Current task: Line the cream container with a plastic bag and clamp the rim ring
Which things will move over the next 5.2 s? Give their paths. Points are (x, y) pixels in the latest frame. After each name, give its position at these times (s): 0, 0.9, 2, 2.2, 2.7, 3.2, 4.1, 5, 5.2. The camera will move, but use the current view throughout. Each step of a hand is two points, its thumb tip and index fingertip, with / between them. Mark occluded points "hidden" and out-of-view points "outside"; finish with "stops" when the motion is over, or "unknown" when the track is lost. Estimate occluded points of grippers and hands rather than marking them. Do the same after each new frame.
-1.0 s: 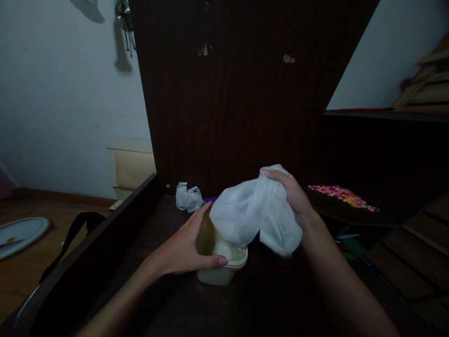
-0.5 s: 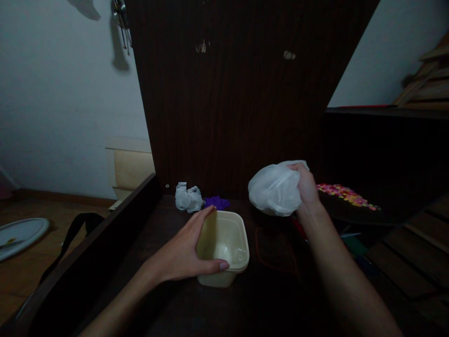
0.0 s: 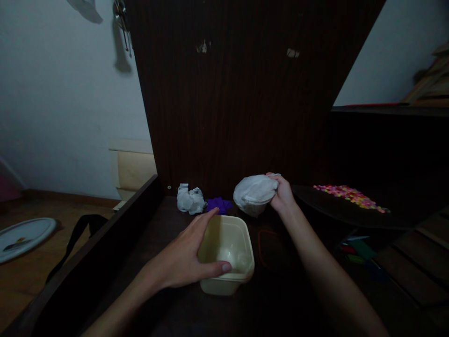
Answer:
white plastic bag: (255, 193) (235, 201) (240, 189) (241, 193) (252, 199) (241, 199) (239, 207) (251, 203) (248, 200)
left hand: (227, 267)/(217, 210) (228, 191)/(234, 190) (226, 191)/(235, 189) (230, 196)/(236, 196) (255, 209)/(247, 191) (240, 197)/(241, 189) (238, 193)/(242, 195) (241, 185)/(239, 178) (241, 180)/(236, 184)
right hand: (268, 175)/(269, 175) (233, 179)/(241, 185) (261, 179)/(257, 181) (259, 185)/(256, 187) (250, 186)/(245, 189) (242, 186)/(241, 187) (240, 197)/(230, 174) (245, 177)/(240, 184) (244, 173)/(240, 177)

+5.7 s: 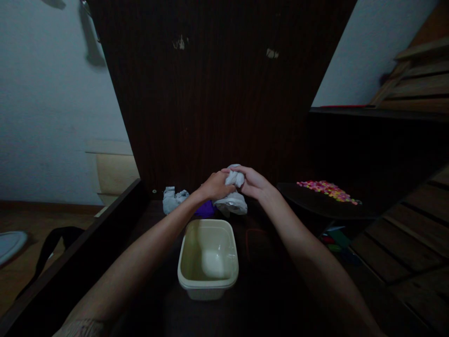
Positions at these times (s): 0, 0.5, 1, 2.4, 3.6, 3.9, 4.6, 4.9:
white plastic bag: (232, 193) (226, 197) (224, 202) (229, 203) (227, 206) stops
left hand: (234, 187)/(235, 186) (219, 193)/(222, 193) (206, 181)/(212, 178) (222, 194)/(229, 192) (227, 199)/(225, 196) (221, 196)/(221, 189) (220, 198)/(220, 187) (219, 196)/(222, 190)
right hand: (228, 169)/(224, 171) (229, 182)/(233, 183) (226, 199)/(227, 197) (229, 201)/(227, 198) (229, 192)/(227, 196) (228, 196)/(226, 194) (229, 192)/(225, 187) (227, 194)/(225, 186)

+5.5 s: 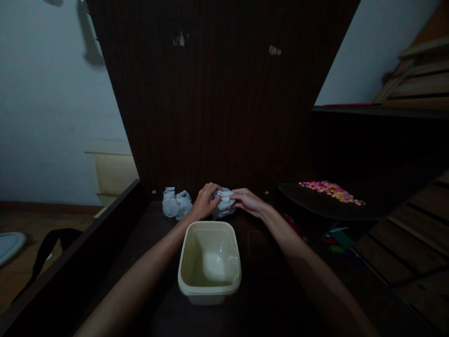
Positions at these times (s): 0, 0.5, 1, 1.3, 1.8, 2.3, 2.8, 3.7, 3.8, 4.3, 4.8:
left hand: (217, 196)/(223, 193) (221, 197)/(226, 198) (222, 196)/(224, 190) (224, 197)/(224, 190) (228, 204)/(226, 190) (224, 197)/(220, 179) (225, 197)/(229, 189) (220, 203)/(221, 190) (218, 204)/(221, 187) (218, 203)/(227, 186) (220, 204)/(229, 194)
right hand: (225, 199)/(225, 199) (225, 204)/(227, 205) (227, 193)/(228, 192) (225, 193)/(226, 195) (225, 192)/(226, 191) (231, 197)/(225, 189) (229, 191)/(230, 192) (235, 184)/(238, 179) (239, 184)/(236, 177) (234, 192)/(235, 181) (233, 197)/(231, 197)

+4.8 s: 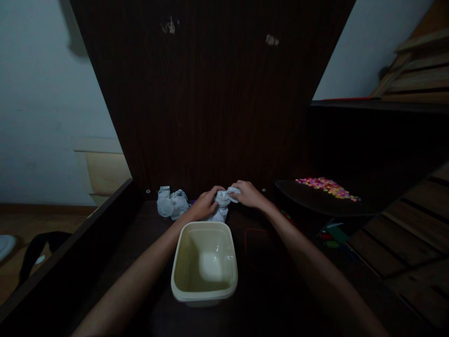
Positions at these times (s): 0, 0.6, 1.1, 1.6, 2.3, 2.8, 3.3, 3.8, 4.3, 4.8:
white plastic bag: (222, 203) (225, 197) (223, 197) (226, 198) (223, 203) (223, 199) (224, 201) (243, 196) (243, 205) (243, 203)
left hand: (217, 203)/(225, 192) (215, 203)/(224, 188) (222, 198)/(225, 183) (220, 202)/(227, 195) (223, 191)/(221, 183) (225, 202)/(223, 187) (223, 201)/(221, 181) (195, 192)/(195, 187) (163, 228)/(174, 212) (170, 327)/(184, 228)
right hand: (229, 195)/(227, 195) (238, 182)/(236, 183) (228, 184)/(227, 173) (232, 180)/(233, 178) (227, 192)/(228, 184) (234, 177)/(238, 184) (224, 190)/(223, 184) (245, 181)/(244, 177) (241, 208)/(245, 188) (249, 210)/(242, 194)

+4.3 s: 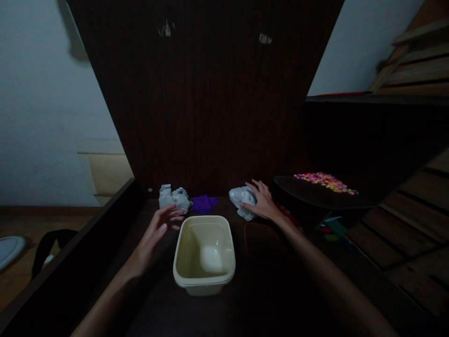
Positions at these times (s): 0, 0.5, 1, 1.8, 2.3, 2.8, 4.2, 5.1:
left hand: (165, 222)/(175, 208) (173, 310)/(185, 222) (194, 304)/(192, 223) (196, 300)/(192, 228) stops
right hand: (240, 204)/(245, 184) (248, 206)/(242, 190) (242, 211)/(238, 193) (221, 205)/(215, 196) (242, 205)/(236, 194) (227, 201)/(225, 191) (213, 204)/(213, 199) (211, 197)/(213, 197)

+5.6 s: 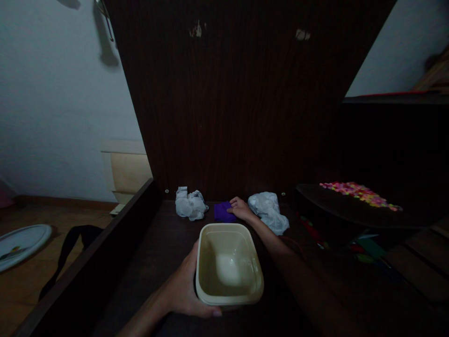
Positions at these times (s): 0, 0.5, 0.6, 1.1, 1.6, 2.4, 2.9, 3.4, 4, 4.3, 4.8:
cream plastic container: (229, 266) (229, 266) (229, 266) (228, 264) (217, 253) (221, 236) (224, 241) (221, 242) (220, 243) (222, 246) (224, 246)
purple cloth: (224, 212) (224, 212) (224, 212) (224, 211) (235, 205) (229, 251) (215, 261) (226, 258) (211, 263) (219, 249) (215, 244)
left hand: (218, 321)/(211, 235) (218, 321)/(210, 235) (218, 321)/(210, 234) (217, 317)/(209, 235) (215, 289)/(202, 223) (217, 256)/(206, 213) (216, 257)/(208, 220) (215, 261)/(206, 217) (214, 259)/(209, 221) (216, 262)/(209, 222) (217, 261)/(210, 222)
right hand: (228, 211)/(229, 205) (227, 213)/(229, 205) (228, 211)/(229, 204) (223, 209)/(227, 203) (236, 198)/(239, 200) (227, 235)/(224, 241) (207, 282)/(208, 277) (224, 272)/(220, 268) (215, 297)/(201, 270) (192, 313)/(197, 261) (200, 293)/(194, 265)

